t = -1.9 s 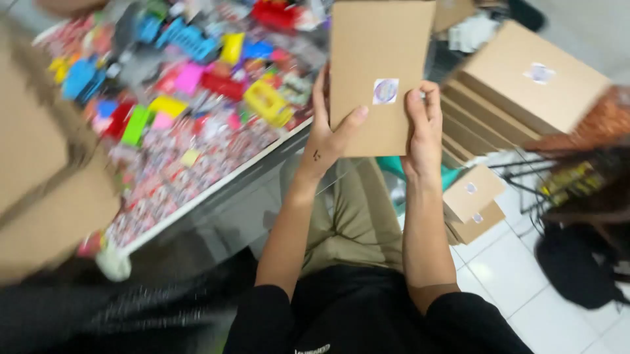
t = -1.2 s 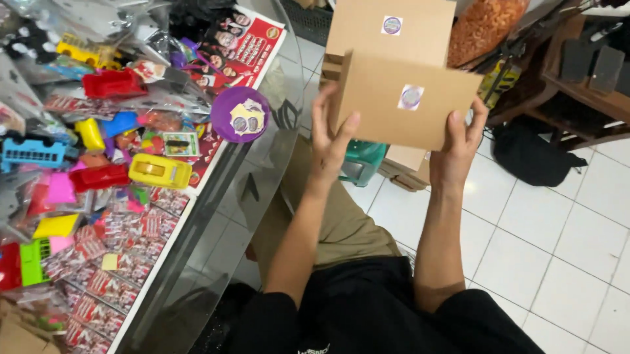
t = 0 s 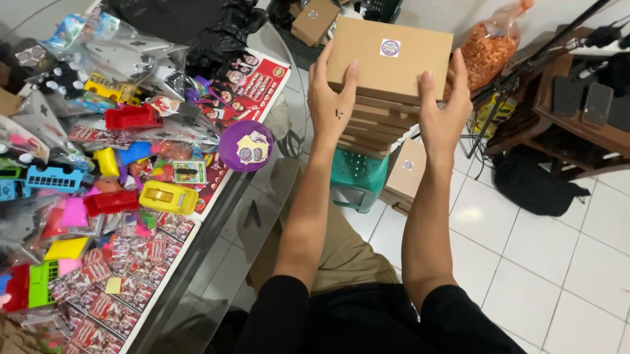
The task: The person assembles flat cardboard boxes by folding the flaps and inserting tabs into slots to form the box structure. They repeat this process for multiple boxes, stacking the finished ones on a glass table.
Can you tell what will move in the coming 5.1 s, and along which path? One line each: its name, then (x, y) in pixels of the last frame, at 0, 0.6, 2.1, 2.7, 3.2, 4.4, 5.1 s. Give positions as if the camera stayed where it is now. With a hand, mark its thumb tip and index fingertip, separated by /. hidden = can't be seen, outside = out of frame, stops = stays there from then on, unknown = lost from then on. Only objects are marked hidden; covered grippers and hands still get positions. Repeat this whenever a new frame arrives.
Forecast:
assembled cardboard box with round sticker: (390, 57) (324, 60) hidden hidden hidden hidden hidden
flat die-cut cardboard box blank: outside outside outside outside outside (20, 272) (125, 289)
left hand: (356, 69)/(335, 43) (253, 110)/(242, 89) outside outside outside outside outside
right hand: (427, 75)/(456, 53) (364, 85)/(361, 69) outside outside outside (48, 204)/(6, 182) (100, 209)/(54, 192)

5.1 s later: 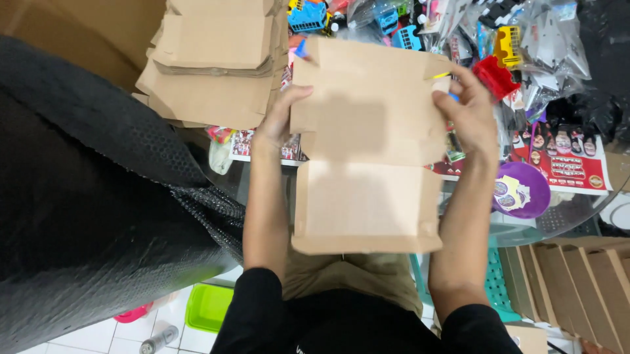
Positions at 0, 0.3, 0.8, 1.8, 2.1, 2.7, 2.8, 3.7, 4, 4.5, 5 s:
flat die-cut cardboard box blank: (367, 148) (364, 152) (361, 160) (361, 163) (358, 164) (355, 160) (356, 160) (359, 143) (361, 129) (364, 118) (370, 111)
left hand: (303, 91)/(313, 89) (321, 86)/(323, 67) (359, 98)/(362, 94) (367, 107)/(369, 106) (364, 107)/(361, 111) (357, 102)/(357, 102) (356, 100)/(356, 99) (351, 95)/(348, 85) (340, 85)/(338, 81) (346, 98)/(345, 97) (376, 128)/(370, 118)
right hand: (439, 100)/(443, 65) (407, 104)/(413, 79) (408, 99)/(408, 78) (381, 107)/(392, 104) (379, 102)/(381, 103) (377, 101)/(374, 102) (379, 96)/(378, 97) (412, 95)/(418, 90) (400, 103)/(404, 80) (424, 90)/(424, 65) (417, 100)/(415, 82)

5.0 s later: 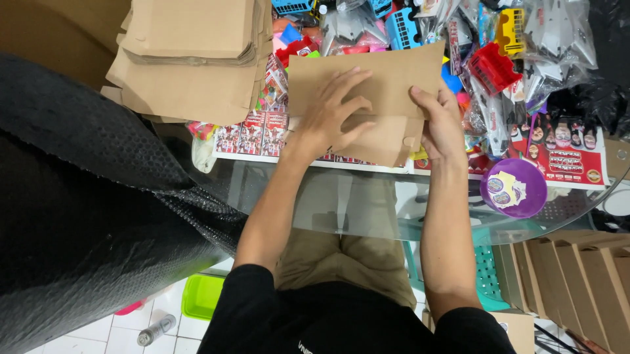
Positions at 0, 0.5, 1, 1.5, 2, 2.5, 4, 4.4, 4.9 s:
flat die-cut cardboard box blank: (366, 104) (347, 113) (327, 56) (347, 27) (349, 37) (353, 40) (311, 38) (339, 42) (382, 34)
left hand: (372, 122)/(367, 111) (352, 93)/(332, 71) (287, 67)/(276, 78) (319, 73)/(316, 60) (323, 80)/(321, 68) (331, 82)/(324, 72) (308, 76)/(305, 70) (371, 107)/(360, 84) (311, 77)/(308, 70)
right hand: (417, 93)/(415, 72) (388, 104)/(391, 86) (413, 85)/(427, 46) (396, 94)/(404, 76) (397, 91)/(410, 70) (384, 95)/(396, 91) (385, 81)/(453, 47) (378, 93)/(376, 99) (423, 89)/(421, 90)

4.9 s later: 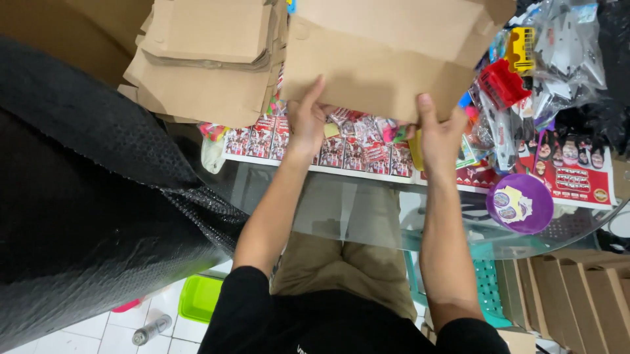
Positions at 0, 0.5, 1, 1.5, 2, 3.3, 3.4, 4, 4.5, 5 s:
flat die-cut cardboard box blank: (389, 44) (420, 40) (427, 72) (408, 92) (388, 104) (403, 82) (410, 72) (395, 81) (400, 85) (386, 82)
left hand: (319, 83)/(316, 77) (352, 87)/(353, 80) (305, 82)/(343, 75) (372, 94)/(374, 89) (353, 76)/(344, 104) (368, 89)/(369, 96) (375, 98)/(375, 99) (358, 89)/(343, 59) (387, 101)/(368, 58) (375, 93)/(355, 58)
right hand: (428, 97)/(426, 98) (486, 91)/(467, 76) (460, 87)/(467, 83) (444, 87)/(450, 76) (416, 94)/(420, 74) (419, 95)/(477, 73) (398, 97)/(453, 65) (416, 119)/(438, 65) (421, 100)/(417, 81) (403, 99)/(406, 92)

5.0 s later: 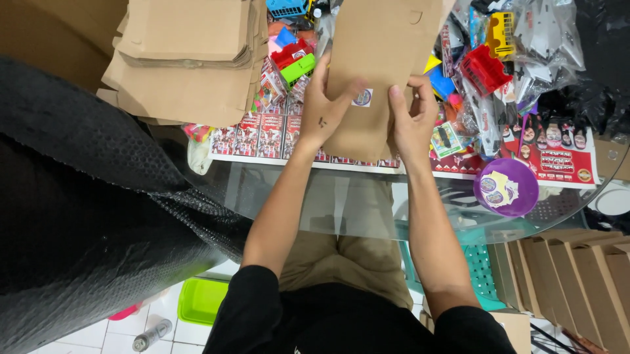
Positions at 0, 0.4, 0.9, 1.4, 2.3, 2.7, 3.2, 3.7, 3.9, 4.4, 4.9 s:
flat die-cut cardboard box blank: (376, 74) (366, 74) (340, 49) (362, 49) (346, 51) (336, 87) (354, 101) (373, 86) (375, 81) (382, 82) (399, 114)
left hand: (365, 86)/(343, 50) (354, 85)/(362, 87) (322, 70)/(322, 59) (371, 86)/(366, 72) (289, 63)/(304, 54) (285, 59)/(281, 41) (324, 62)/(288, 31) (366, 92)/(336, 36) (308, 70)/(320, 66) (294, 64)/(277, 34) (323, 68)/(329, 60)
right hand: (393, 91)/(397, 84) (398, 85)/(451, 52) (369, 100)/(363, 99) (401, 86)/(392, 94) (398, 92)/(400, 73) (439, 83)/(407, 58) (388, 102)/(402, 57) (401, 106)/(423, 52) (432, 83)/(450, 37) (479, 55)/(469, 20) (363, 76)/(365, 46)

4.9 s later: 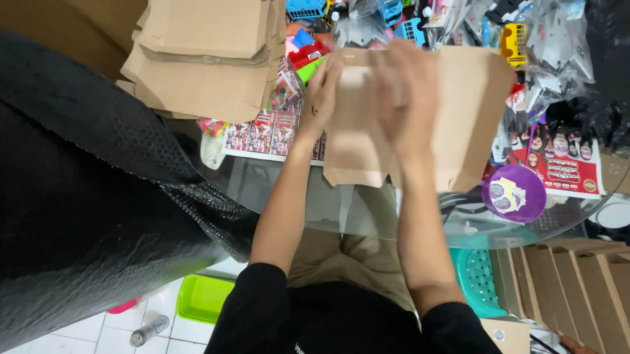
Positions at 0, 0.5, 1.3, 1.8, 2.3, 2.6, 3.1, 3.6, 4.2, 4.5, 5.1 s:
flat die-cut cardboard box blank: (411, 118) (410, 136) (408, 127) (406, 131) (408, 131) (400, 133) (374, 131) (362, 123) (356, 120) (354, 122) (347, 118)
left hand: (339, 68)/(345, 61) (348, 79)/(350, 72) (335, 65)/(338, 60) (351, 71)/(345, 64) (357, 71)/(356, 74) (350, 66)/(353, 61) (352, 72)/(356, 70) (345, 79)/(360, 69) (352, 74)/(357, 64) (359, 76)/(359, 78) (337, 73)/(349, 64)
right hand: (381, 77)/(386, 48) (375, 81)/(376, 62) (368, 78)/(372, 73) (376, 76)/(377, 63) (381, 77)/(380, 62) (384, 75)/(380, 80) (377, 78)/(372, 82) (382, 76)/(385, 72) (368, 80)/(366, 75) (369, 78)/(363, 84) (382, 77)/(407, 42)

